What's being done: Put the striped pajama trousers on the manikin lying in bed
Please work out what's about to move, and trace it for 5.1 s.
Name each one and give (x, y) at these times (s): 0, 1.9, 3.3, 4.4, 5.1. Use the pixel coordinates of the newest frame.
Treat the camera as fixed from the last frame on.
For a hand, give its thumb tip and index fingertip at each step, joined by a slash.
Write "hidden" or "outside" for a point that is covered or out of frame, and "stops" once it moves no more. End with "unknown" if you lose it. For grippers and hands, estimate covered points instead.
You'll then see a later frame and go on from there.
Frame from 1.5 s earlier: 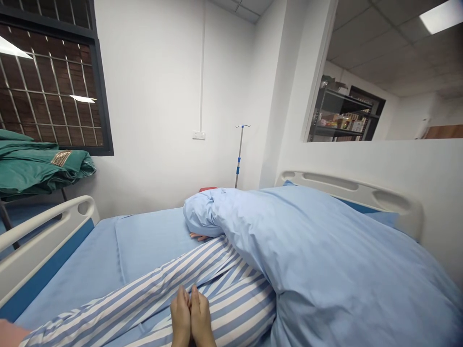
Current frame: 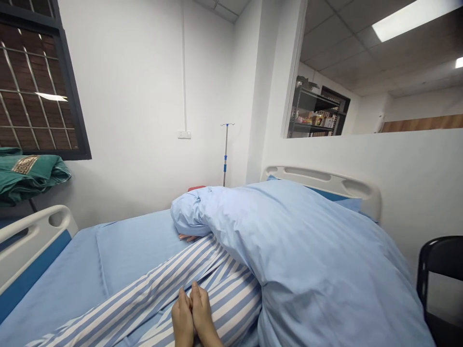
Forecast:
blue and white striped pajama trousers: (172, 301) (166, 308) (162, 313) (171, 306) (171, 305)
left hand: (182, 287)/(185, 309) (197, 286)/(206, 302) (196, 280)/(205, 300) (205, 259)/(212, 279) (210, 273)/(215, 295)
right hand: (194, 282)/(191, 298) (200, 265)/(203, 284) (201, 275)/(204, 295) (219, 267)/(213, 284) (218, 258)/(220, 275)

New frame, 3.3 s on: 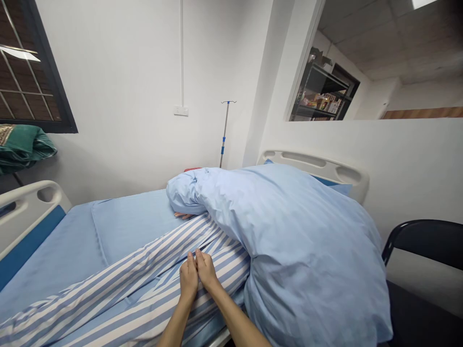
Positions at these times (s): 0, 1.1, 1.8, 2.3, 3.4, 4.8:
blue and white striped pajama trousers: (159, 281) (167, 276) (167, 275) (173, 272) (174, 272) (159, 293)
left hand: (192, 254)/(199, 270) (201, 236)/(206, 253) (205, 248)/(209, 266) (209, 237)/(213, 254) (218, 241)/(222, 256) (134, 283)/(132, 303)
right hand: (196, 250)/(198, 266) (213, 243)/(208, 257) (213, 235)/(214, 250) (218, 240)/(214, 254) (222, 239)/(222, 253) (212, 247)/(213, 251)

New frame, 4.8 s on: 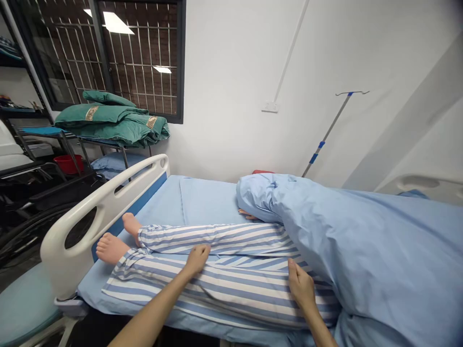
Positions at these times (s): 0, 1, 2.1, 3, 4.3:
blue and white striped pajama trousers: (226, 265) (211, 262) (201, 259) (202, 258) (209, 257)
left hand: (210, 246)/(207, 259) (161, 249)/(162, 251) (157, 246)/(161, 248) (155, 246)/(159, 251) (166, 235)/(166, 248)
right hand: (289, 260)/(283, 264) (264, 256)/(269, 268) (157, 241)/(155, 252) (154, 241)/(149, 250) (174, 237)/(168, 249)

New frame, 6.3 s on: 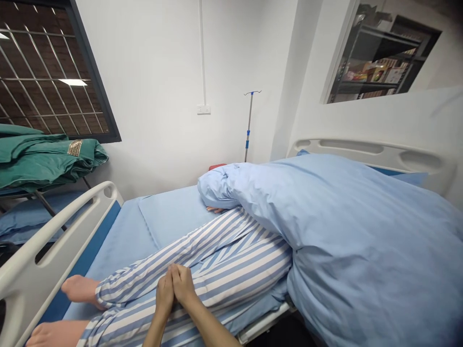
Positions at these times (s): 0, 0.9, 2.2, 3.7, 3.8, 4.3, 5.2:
blue and white striped pajama trousers: (200, 268) (199, 268) (202, 265) (209, 263) (209, 263) (210, 260) (214, 260)
right hand: (172, 264)/(171, 280) (187, 259)/(183, 275) (207, 252)/(205, 266) (221, 244)/(220, 258) (227, 244)/(226, 257) (232, 241)/(231, 255) (240, 235)/(240, 249)

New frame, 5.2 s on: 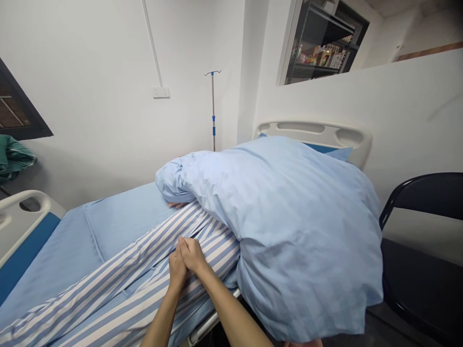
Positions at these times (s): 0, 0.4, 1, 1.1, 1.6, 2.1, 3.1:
blue and white striped pajama trousers: (148, 274) (150, 272) (150, 269) (150, 271) (152, 266) (141, 282) (140, 288)
left hand: (180, 243)/(188, 254) (187, 237)/(188, 255) (192, 236)/(199, 248) (194, 235)/(200, 248) (196, 226)/(200, 241) (202, 226)/(207, 242) (170, 260)/(174, 277)
right hand: (180, 238)/(181, 253) (191, 234)/(192, 249) (194, 229)/(196, 243) (195, 230)/(197, 244) (204, 226)/(204, 238) (206, 226)/(208, 238) (205, 231)/(210, 240)

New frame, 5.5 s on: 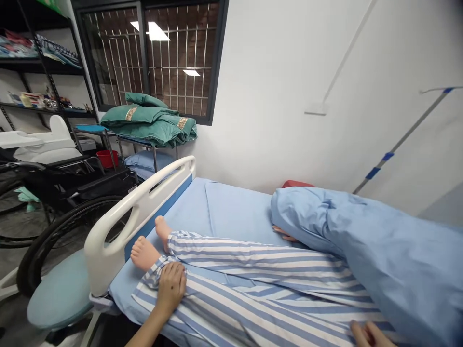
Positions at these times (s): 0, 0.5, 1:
blue and white striped pajama trousers: (250, 287) (244, 287) (231, 276)

